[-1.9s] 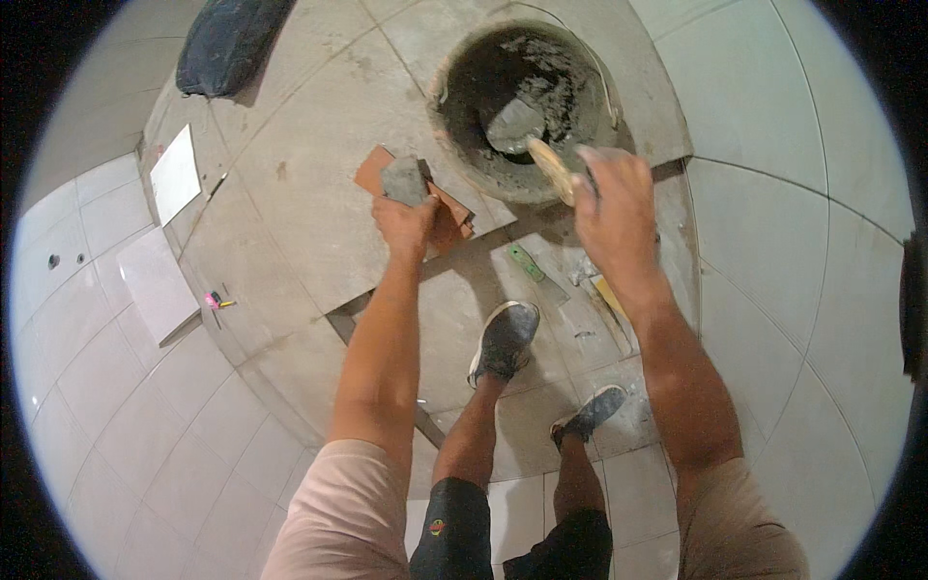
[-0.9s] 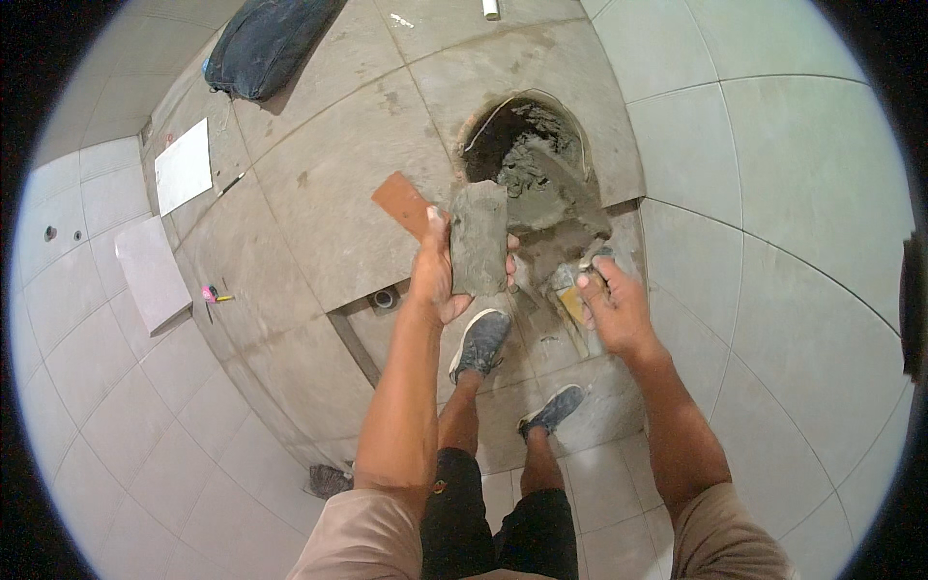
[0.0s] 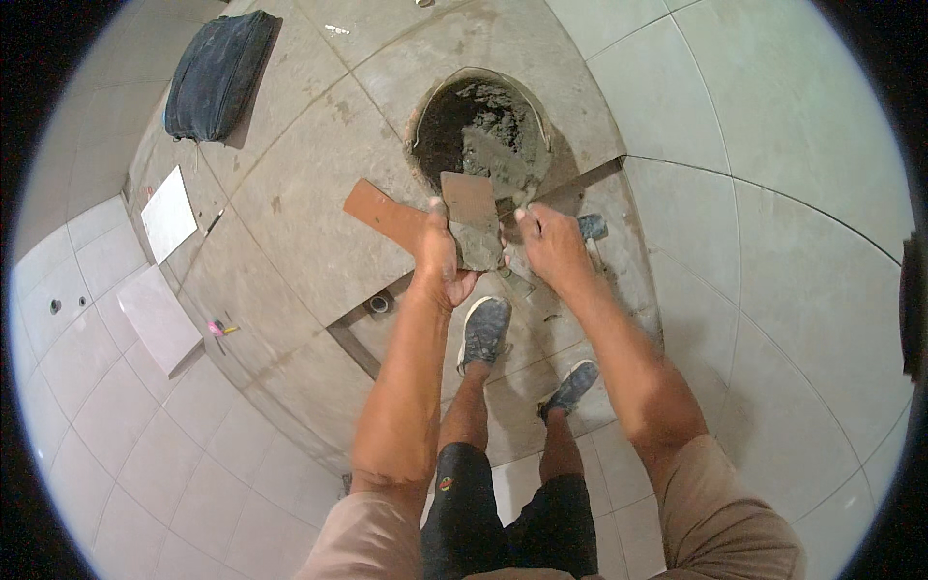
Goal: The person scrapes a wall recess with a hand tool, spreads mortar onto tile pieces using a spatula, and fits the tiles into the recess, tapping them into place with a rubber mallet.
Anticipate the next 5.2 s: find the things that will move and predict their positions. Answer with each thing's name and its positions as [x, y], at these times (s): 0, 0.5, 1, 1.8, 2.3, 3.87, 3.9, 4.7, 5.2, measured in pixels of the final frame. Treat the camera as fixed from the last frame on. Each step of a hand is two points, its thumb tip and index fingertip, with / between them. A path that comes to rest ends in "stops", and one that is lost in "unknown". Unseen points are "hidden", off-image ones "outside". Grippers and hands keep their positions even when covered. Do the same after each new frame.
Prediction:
small rectangular tile piece: [473, 222] [426, 184] [412, 185] [449, 243] [448, 222] [444, 235] [444, 236] [439, 237] [398, 228]
wooden-handled trowel: [500, 196] [503, 198] [468, 212] [483, 140] [481, 165] [522, 258] [523, 260] [497, 238] [522, 214]
left hand: [439, 200]/[485, 203] [401, 164]/[413, 147] [391, 176]/[399, 150] [439, 218]/[430, 219] [463, 204]/[441, 204] [415, 200]/[446, 191] [416, 201]/[447, 192] [406, 201]/[436, 186] [359, 217]/[377, 194]
right hand: [519, 220]/[531, 226] [513, 255]/[523, 253] [486, 274]/[498, 262] [505, 178]/[517, 176] [493, 184]/[500, 182] [571, 290]/[562, 266] [574, 291]/[564, 268] [546, 289]/[539, 259] [569, 269]/[562, 240]

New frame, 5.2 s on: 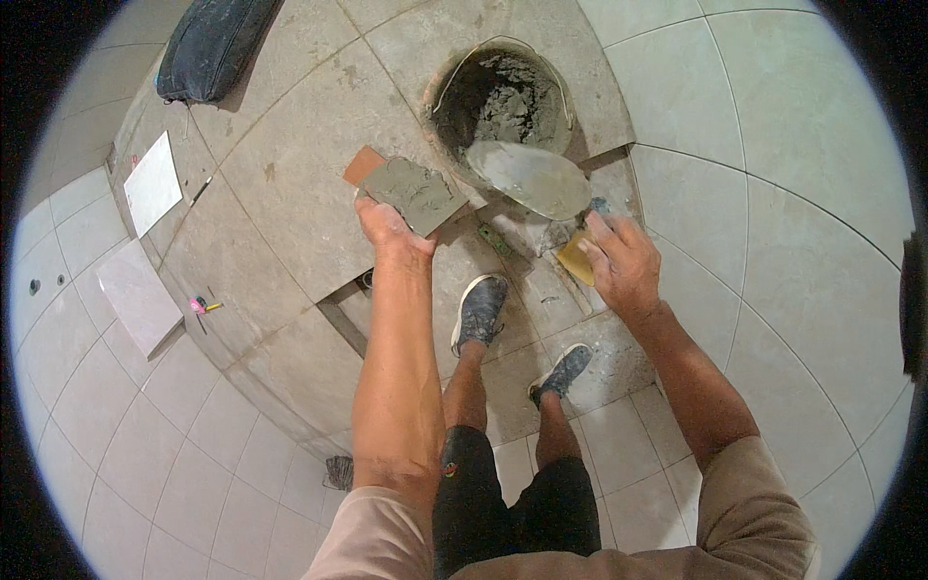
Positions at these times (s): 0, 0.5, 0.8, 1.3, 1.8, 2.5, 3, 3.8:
small rectangular tile piece: [413, 194] [463, 222] [461, 219] [448, 246] [649, 405] hidden hidden outside
wooden-handled trowel: [548, 188] [518, 182] [529, 192] [560, 133] [547, 154] stops
left hand: [372, 181]/[394, 157] [428, 177]/[467, 172] [431, 177]/[466, 173] [417, 201]/[470, 187] [588, 350]/[692, 300] unknown
right hand: [591, 248]/[587, 218] [569, 232]/[565, 201] [577, 241]/[575, 214] [580, 199]/[584, 167] [631, 548]/[697, 544] unknown

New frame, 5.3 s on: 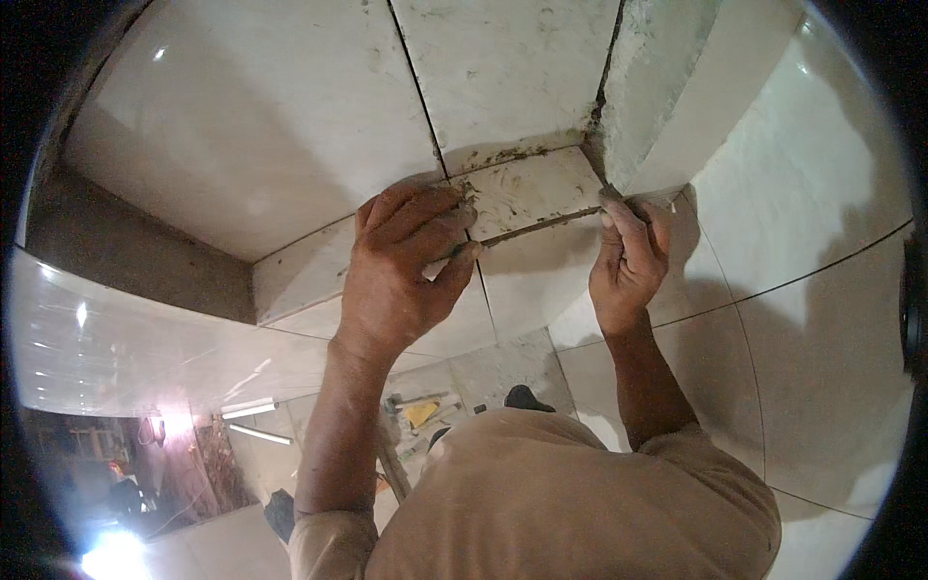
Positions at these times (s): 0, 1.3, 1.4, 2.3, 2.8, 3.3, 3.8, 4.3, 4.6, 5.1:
small rectangular tile piece: [531, 193] hidden hidden hidden hidden [534, 252] [571, 210] [565, 209] [561, 209] [553, 210]
rubber mallet: [397, 402] [397, 402] [397, 402] [397, 391] [466, 435] [561, 429] [697, 199] [676, 213] [663, 209] [656, 210]
left hand: [464, 246]/[469, 215] [449, 480]/[446, 471] [462, 480]/[459, 472] [506, 465]/[506, 460] [424, 487]/[423, 480] [341, 385]/[333, 371] [493, 241]/[496, 196] [493, 243]/[494, 201] [494, 243]/[493, 200] [498, 252]/[496, 201]
right hand: [615, 227]/[608, 195] [489, 420]/[489, 418] [485, 418]/[484, 416] [424, 383]/[421, 377] [509, 433]/[518, 417] [579, 433]/[595, 418] [723, 260]/[717, 202] [714, 249]/[707, 200] [710, 248]/[701, 203] [708, 253]/[696, 197]

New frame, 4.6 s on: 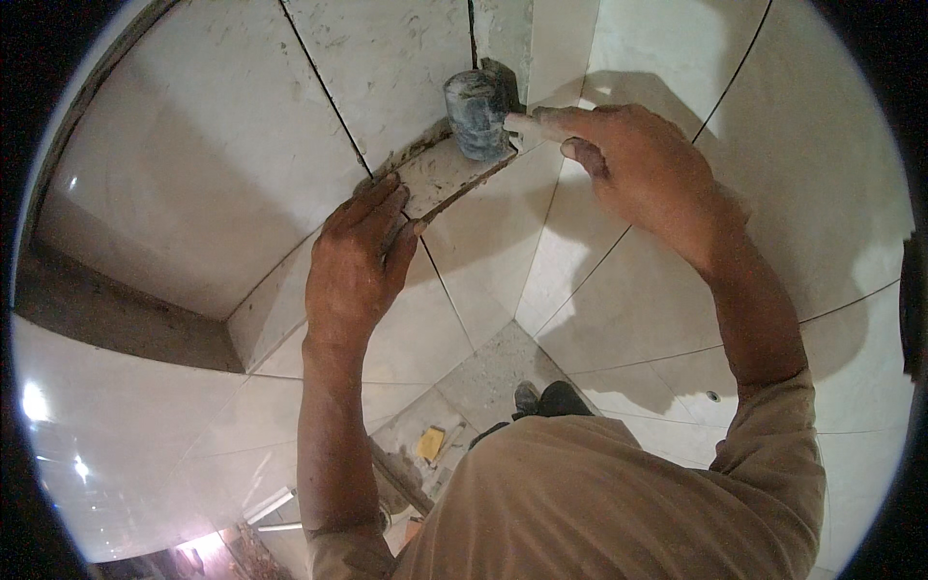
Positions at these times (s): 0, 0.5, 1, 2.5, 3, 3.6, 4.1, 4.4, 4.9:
small rectangular tile piece: [450, 173] [445, 176] [450, 170] [443, 176] [433, 186] [448, 171] [453, 170] [455, 168] [453, 158]
rubber mallet: [509, 123] [492, 124] [488, 86] [584, 169] [556, 167] [594, 220] [548, 323] [547, 324] [538, 322]
left hand: [413, 227]/[399, 194] [419, 233]/[401, 193] [422, 233]/[387, 186] [371, 247]/[371, 222] [405, 236]/[388, 218] [445, 307]/[447, 299] [408, 227]/[401, 189] [402, 229]/[410, 184] [391, 216]/[397, 168]
right hand: [580, 146]/[557, 119] [578, 149]/[548, 115] [570, 150]/[537, 110] [596, 214]/[593, 169] [569, 210]/[553, 171] [585, 257]/[576, 226] [563, 346]/[559, 326] [563, 345]/[557, 330] [557, 346]/[552, 330]

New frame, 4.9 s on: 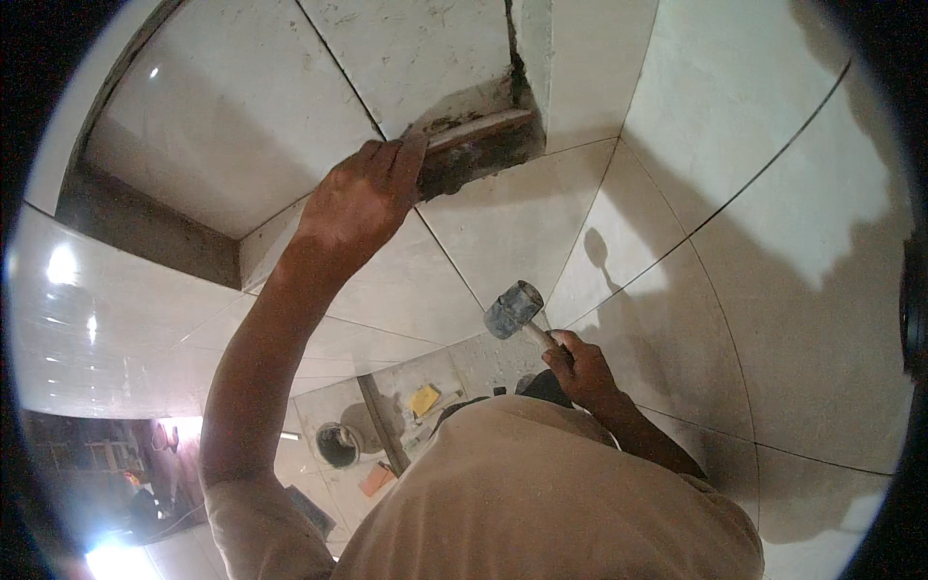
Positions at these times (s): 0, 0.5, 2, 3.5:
small rectangular tile piece: [473, 139] [442, 118] [416, 478] [398, 479]
rubber mallet: [529, 325] [518, 341] [414, 405] [380, 442]
left hand: [405, 181]/[416, 138] [379, 130]/[387, 110] [402, 487]/[413, 469] [393, 493]/[395, 475]
right hand: [548, 354]/[551, 337] [536, 370]/[541, 351] [427, 410]/[424, 401] [343, 439]/[343, 432]

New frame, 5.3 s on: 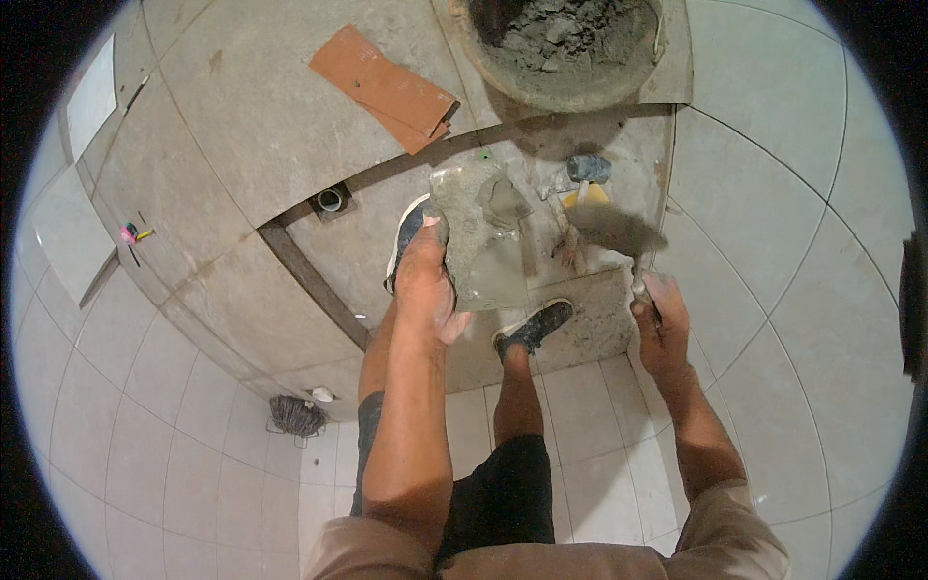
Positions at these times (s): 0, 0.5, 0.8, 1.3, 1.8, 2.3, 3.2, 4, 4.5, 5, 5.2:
small rectangular tile piece: [480, 235] [499, 258] [474, 252] [494, 265] [713, 577] outside outside outside stops
wooden-handled trowel: [628, 242] [626, 159] [634, 112] [634, 112] [634, 112] hidden hidden hidden hidden hidden hidden
rubber mallet: [586, 183] [586, 183] [586, 183] [577, 179] [580, 449] [595, 518] [620, 543] outside outside stops
left hand: [426, 216]/[465, 209] [454, 222]/[485, 218] [429, 233]/[503, 229] [452, 260]/[508, 238] outside/[709, 558] outside outside outside stops
right hand: [640, 297]/[640, 280] [683, 217]/[680, 219] [720, 101]/[695, 120] [566, 203]/[582, 198] [572, 479]/[576, 469] [581, 538]/[576, 530] [605, 562]/[601, 555] outside outside outside outside

